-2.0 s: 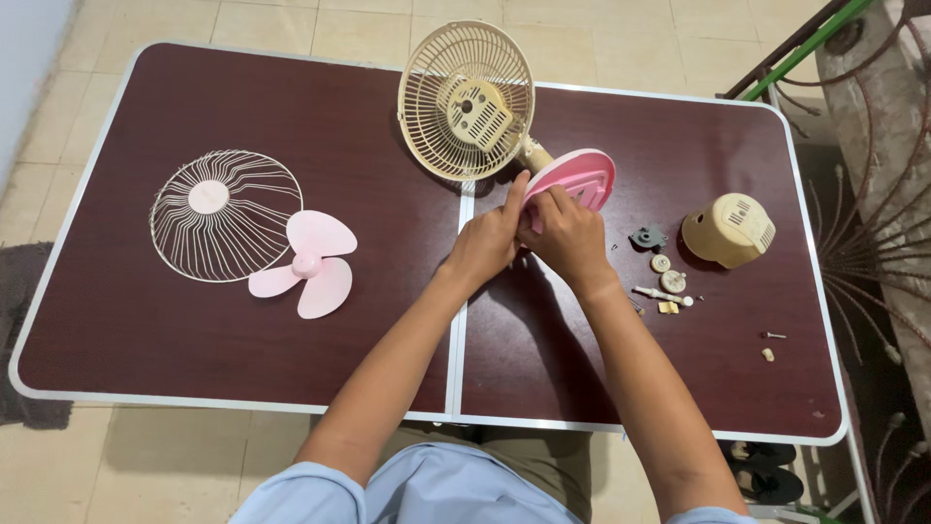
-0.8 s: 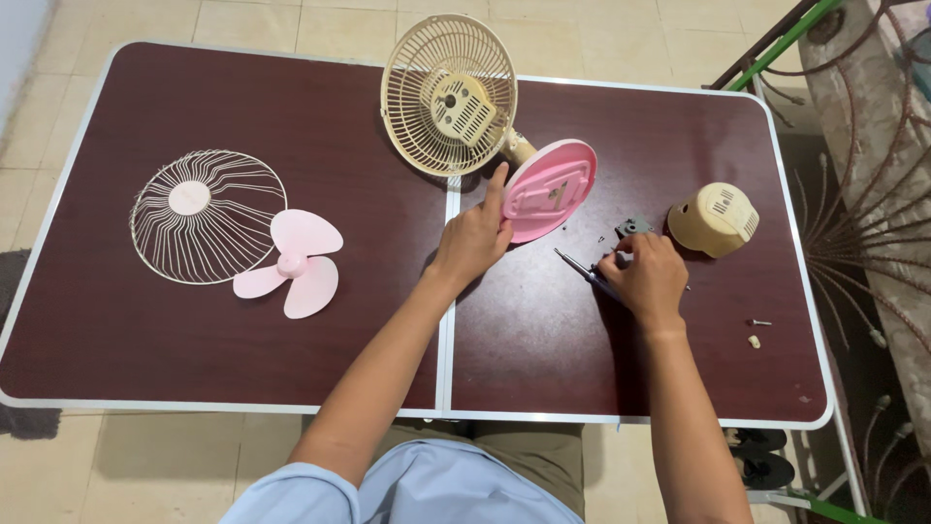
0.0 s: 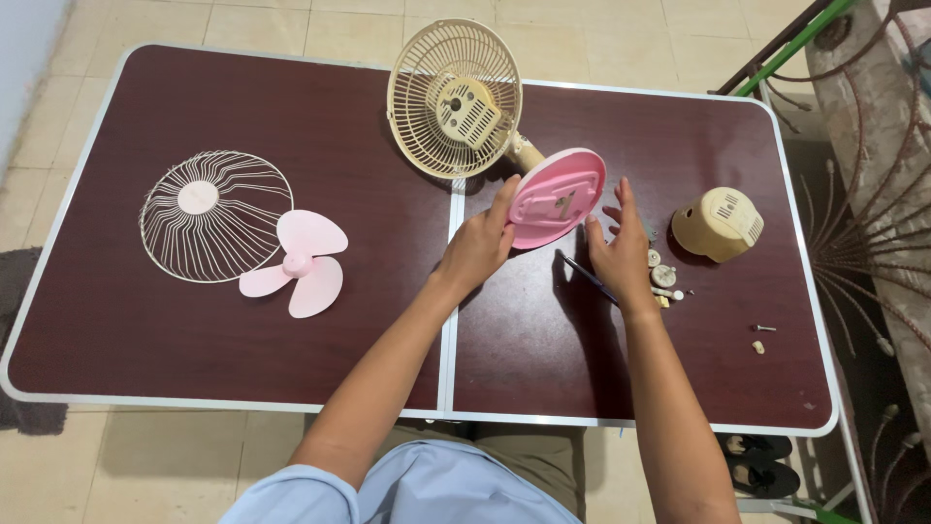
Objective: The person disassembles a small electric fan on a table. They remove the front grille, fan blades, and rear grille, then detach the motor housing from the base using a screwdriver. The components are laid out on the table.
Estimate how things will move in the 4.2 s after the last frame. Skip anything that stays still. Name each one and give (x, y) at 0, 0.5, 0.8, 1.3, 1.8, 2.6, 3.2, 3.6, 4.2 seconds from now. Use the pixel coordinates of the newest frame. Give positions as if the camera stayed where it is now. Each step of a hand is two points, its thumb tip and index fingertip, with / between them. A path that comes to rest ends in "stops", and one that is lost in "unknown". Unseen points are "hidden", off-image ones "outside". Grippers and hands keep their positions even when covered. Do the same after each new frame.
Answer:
round pink base plate: (554, 198) (587, 217) (623, 205) (651, 170) (645, 155) (637, 147) (642, 157) stops
blue-handled screwdriver: (588, 275) (588, 275) (588, 275) (588, 275) (588, 275) (588, 275) (588, 275) (604, 262) (569, 240)
left hand: (513, 227)/(513, 175) (532, 227)/(542, 183) (559, 225)/(568, 183) (619, 233)/(643, 181) (600, 232)/(627, 188) (586, 232)/(608, 199) (584, 244)/(614, 213) (559, 235)/(582, 210) (521, 209)/(523, 166)
right hand: (588, 217)/(626, 176) (636, 221)/(640, 207) (669, 226)/(677, 216) (676, 217)/(686, 211) (648, 200)/(654, 195) (627, 197)/(632, 191) (603, 279)/(614, 274) (604, 274)/(615, 268) (568, 245)/(569, 233)

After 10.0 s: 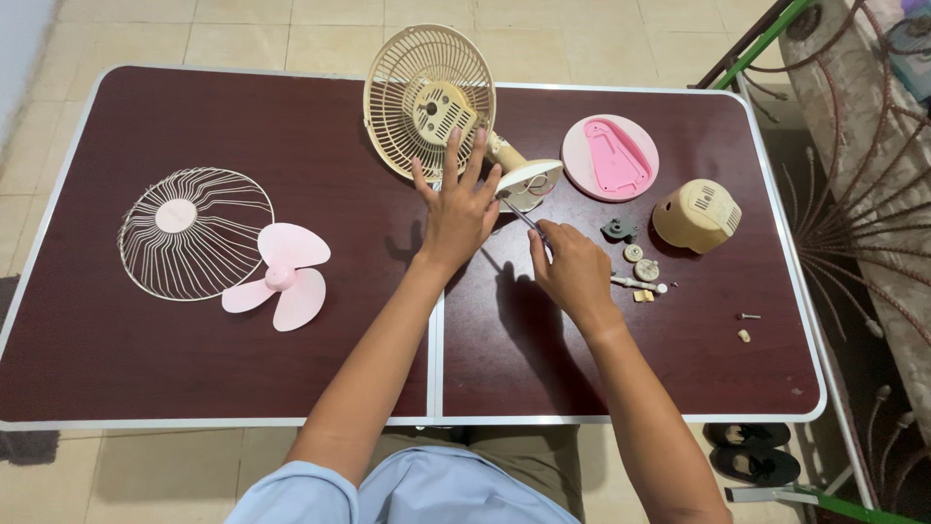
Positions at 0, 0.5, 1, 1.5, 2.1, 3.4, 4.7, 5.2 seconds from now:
blue-handled screwdriver: (531, 224) (530, 225) (528, 222) (528, 221) (528, 220) (548, 254) (567, 256) (567, 256)
right hand: (533, 234)/(539, 229) (532, 235)/(539, 229) (535, 230)/(540, 229) (534, 229)/(541, 230) (536, 228)/(545, 227) (554, 256)/(563, 246) (508, 207)/(514, 197) (507, 204)/(512, 192)

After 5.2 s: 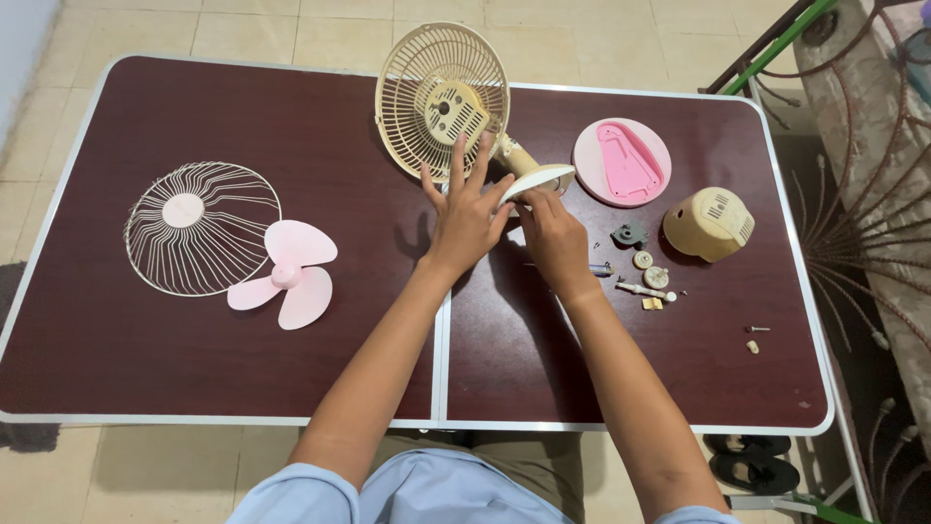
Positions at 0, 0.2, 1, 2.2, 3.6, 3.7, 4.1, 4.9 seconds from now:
left hand: (513, 209)/(515, 183) (510, 209)/(515, 186) (509, 209)/(514, 183) (542, 232)/(556, 186) (533, 202)/(535, 157) (520, 190)/(514, 141) (502, 177)/(491, 123) (475, 171)/(489, 137)
right hand: (518, 207)/(524, 195) (519, 210)/(519, 196) (516, 207)/(529, 197) (575, 232)/(590, 209) (585, 170)/(588, 170) (576, 153)/(580, 151) (524, 154)/(538, 139) (502, 176)/(517, 161)

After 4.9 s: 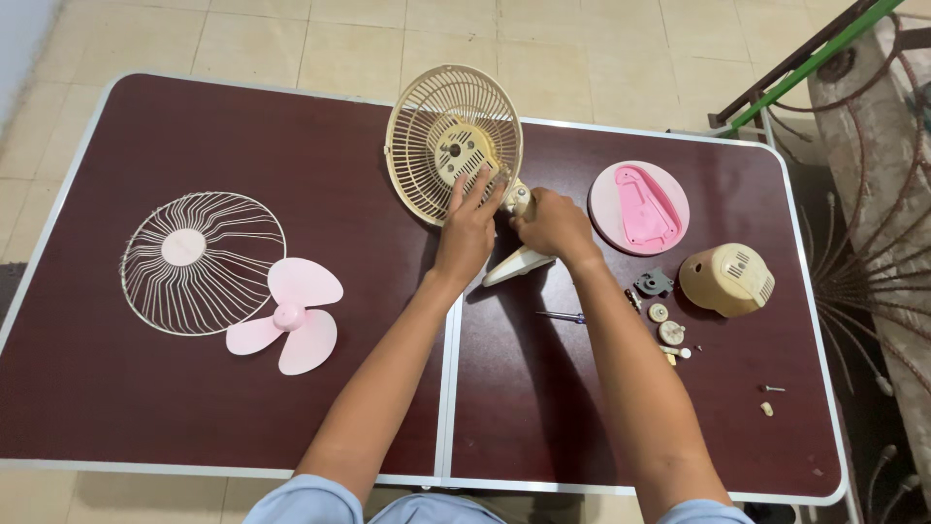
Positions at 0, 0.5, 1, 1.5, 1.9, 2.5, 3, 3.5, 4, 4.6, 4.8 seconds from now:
cream fan body with rear grille and stand: (468, 162) (482, 161) (492, 189) (487, 200) (485, 198) (493, 194) (529, 196) (560, 205) (545, 203) (533, 190) (527, 186)
left hand: (486, 217)/(503, 183) (489, 236)/(516, 217) (532, 292)/(505, 242) (503, 287)/(493, 245) (487, 292)/(489, 265) (487, 284)/(492, 257) (501, 295)/(511, 268) (516, 304)/(546, 247) (499, 303)/(520, 242) (505, 286)/(515, 250) (505, 281)/(509, 249)
right hand: (514, 223)/(529, 207) (516, 238)/(542, 207) (509, 260)/(553, 235) (503, 269)/(542, 250) (503, 271)/(545, 247) (512, 260)/(539, 228) (506, 264)/(546, 221) (499, 275)/(538, 233) (506, 268)/(510, 251) (511, 259)/(541, 217) (513, 259)/(549, 216)

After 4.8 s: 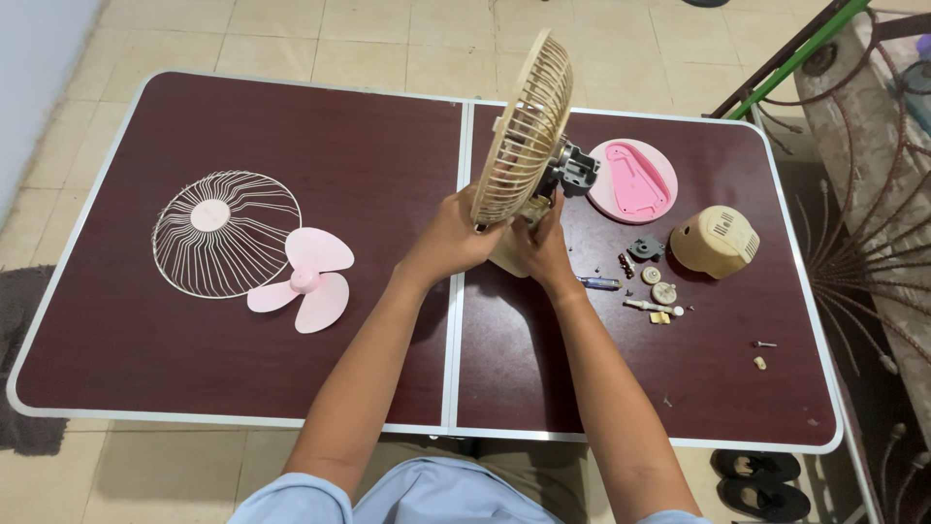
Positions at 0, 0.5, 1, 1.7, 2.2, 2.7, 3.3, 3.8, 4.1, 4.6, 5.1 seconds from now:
cream fan body with rear grille and stand: (527, 146) (530, 156) stops
left hand: (509, 219)/(511, 191) (506, 235)/(509, 204) (515, 245)/(505, 187) (503, 227)/(504, 218) (501, 217)/(503, 210) (490, 213)/(475, 202) (507, 221)/(507, 216) (475, 209)/(470, 201) (473, 213)/(468, 192) (459, 218)/(462, 203) (496, 234)/(450, 172)
right hand: (516, 218)/(548, 176) (516, 221)/(535, 187) (517, 228)/(536, 202) (509, 230)/(535, 199) (512, 232)/(517, 214) stops

